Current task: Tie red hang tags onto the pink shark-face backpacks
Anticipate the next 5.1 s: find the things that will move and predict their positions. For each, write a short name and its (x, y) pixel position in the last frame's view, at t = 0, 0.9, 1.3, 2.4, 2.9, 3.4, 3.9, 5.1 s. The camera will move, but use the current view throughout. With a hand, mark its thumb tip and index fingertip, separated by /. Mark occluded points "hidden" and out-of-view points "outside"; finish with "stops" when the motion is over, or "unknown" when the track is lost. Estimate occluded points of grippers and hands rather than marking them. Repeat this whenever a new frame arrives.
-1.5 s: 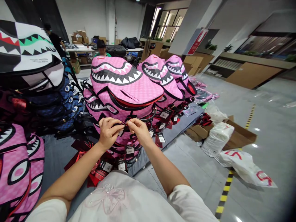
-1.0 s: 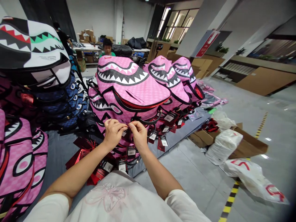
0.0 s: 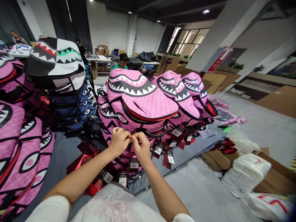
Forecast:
dark red hang tag with barcode: (129, 146) (129, 145) (128, 146) (130, 147) (129, 148) (131, 148) (138, 142) (138, 145)

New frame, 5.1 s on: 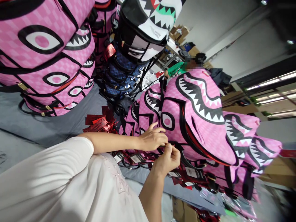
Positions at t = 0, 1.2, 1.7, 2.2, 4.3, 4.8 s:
bunch of red hang tags: (100, 125) (100, 126) (95, 127) (59, 123) hidden hidden
stack of pink shark-face backpacks: (47, 55) (47, 55) (47, 55) (47, 55) (23, 44) (25, 27)
dark red hang tag with barcode: (160, 150) (146, 140) stops
left hand: (165, 143)/(166, 144) (114, 125)/(113, 123) (102, 117)/(101, 119) (32, 111)/(31, 114) unknown
right hand: (170, 144)/(168, 147) (141, 166)/(141, 165) (139, 165)/(138, 163) (116, 151)/(113, 149) (77, 106)/(76, 108) (76, 107)/(80, 106)

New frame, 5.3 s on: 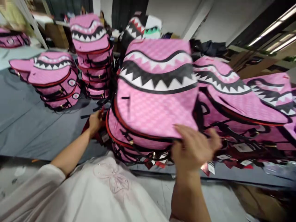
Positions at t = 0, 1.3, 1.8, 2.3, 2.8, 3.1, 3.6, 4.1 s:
bunch of red hang tags: (99, 128) (89, 131) (86, 130) (85, 130) (87, 126) stops
stack of pink shark-face backpacks: (153, 106) (153, 106) (153, 106) (153, 106) (153, 103) (159, 108) (163, 110) (168, 111)
left hand: (99, 113)/(100, 113) (101, 131)/(102, 133) (96, 130)/(99, 128) (92, 131)/(93, 130) (116, 115)/(117, 103) (121, 120)/(125, 109) (124, 139)/(127, 137) (121, 145)/(129, 142)
right hand: (176, 137)/(172, 127) (106, 146)/(107, 145) (106, 140)/(106, 140) (110, 140)/(112, 142) (118, 139)/(119, 136) (134, 136)/(133, 133) (138, 131)/(138, 129) (145, 131)/(146, 128)

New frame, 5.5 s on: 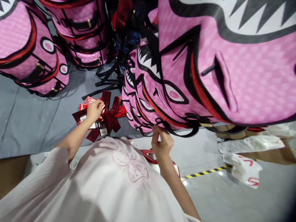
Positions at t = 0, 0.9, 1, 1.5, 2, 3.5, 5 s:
dark red hang tag with barcode: hidden hidden hidden (71, 110) (114, 128) (122, 133) (122, 136)
left hand: (103, 105)/(105, 105) (97, 115)/(99, 117) (97, 115)/(99, 117) (85, 110)/(86, 112) (123, 122)/(123, 124) (133, 129)/(133, 130) (134, 132)/(134, 133)
right hand: (154, 131)/(152, 125) (105, 117)/(103, 113) (105, 117)/(103, 113) (105, 116)/(105, 110) (138, 132)/(136, 128) (136, 132)/(137, 133) (136, 129)/(136, 130)

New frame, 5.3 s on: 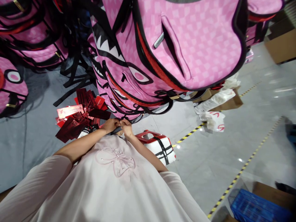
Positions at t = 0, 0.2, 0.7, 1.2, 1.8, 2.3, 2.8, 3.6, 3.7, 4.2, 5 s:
dark red hang tag with barcode: (109, 132) (109, 132) (109, 133) hidden hidden hidden (103, 128) stops

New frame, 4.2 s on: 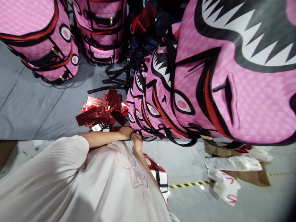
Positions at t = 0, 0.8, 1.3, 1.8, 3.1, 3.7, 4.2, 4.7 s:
dark red hang tag with barcode: hidden hidden hidden hidden hidden (79, 116) (121, 127) (127, 133)
left hand: (131, 136)/(132, 136) (131, 134)/(132, 134) (131, 135)/(131, 135) (131, 136)/(132, 136) (98, 108)/(99, 108) (89, 105)/(89, 107) (127, 115)/(126, 117) (137, 120)/(136, 121)
right hand: (134, 135)/(134, 136) (134, 134)/(134, 135) (134, 134)/(134, 135) (134, 134)/(134, 135) (122, 126)/(122, 125) (112, 114)/(111, 107) (148, 131)/(147, 128) (146, 130)/(144, 129)

